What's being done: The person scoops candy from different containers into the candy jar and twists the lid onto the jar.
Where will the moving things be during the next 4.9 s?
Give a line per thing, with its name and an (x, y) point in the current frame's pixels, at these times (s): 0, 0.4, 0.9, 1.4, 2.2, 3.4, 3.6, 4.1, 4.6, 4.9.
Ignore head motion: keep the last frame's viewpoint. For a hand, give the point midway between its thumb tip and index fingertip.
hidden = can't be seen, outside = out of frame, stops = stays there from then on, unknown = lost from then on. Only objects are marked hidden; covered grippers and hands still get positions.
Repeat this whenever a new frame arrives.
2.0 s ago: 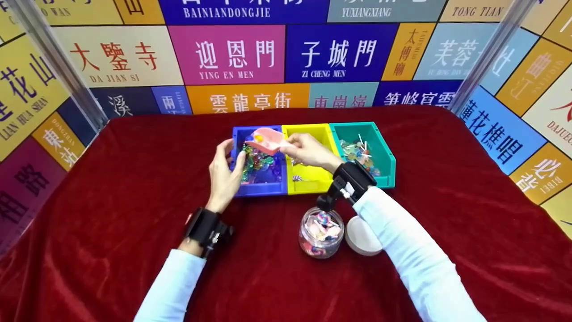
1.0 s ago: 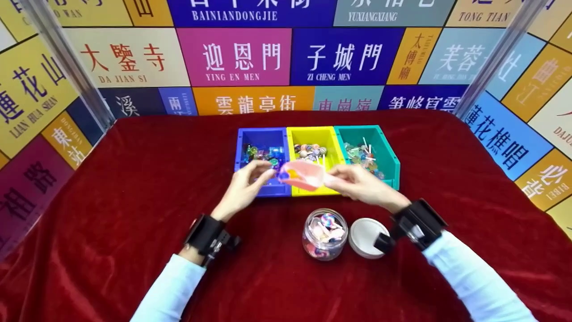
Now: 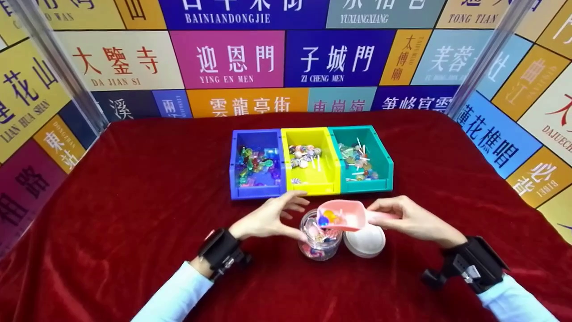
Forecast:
pink plastic scoop: (345, 216) (349, 218) (349, 219) (347, 219) (357, 210) (270, 175) stops
scoopful of colorful lollipops: (330, 217) (333, 222) (333, 224) (333, 222) (318, 226) stops
left hand: (314, 211) (320, 223) (323, 228) stops
right hand: (373, 217) (376, 217) (375, 216) (372, 217) (378, 210) (288, 173) (287, 176) (289, 189) (309, 178) (344, 200)

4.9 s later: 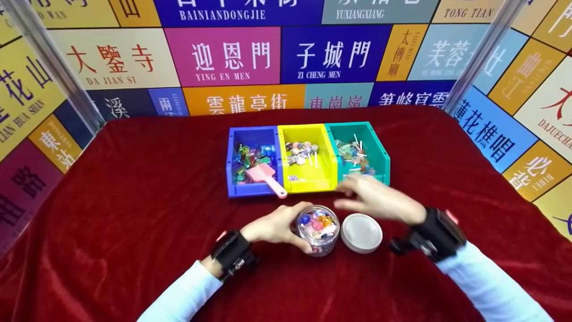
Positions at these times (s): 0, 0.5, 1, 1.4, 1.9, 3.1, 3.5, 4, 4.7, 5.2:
white round jar lid: (361, 233) (359, 233) (350, 212) (318, 223) stops
right hand: (340, 196) (356, 232) (346, 208) (314, 223) (314, 223) (317, 206) (317, 221) stops

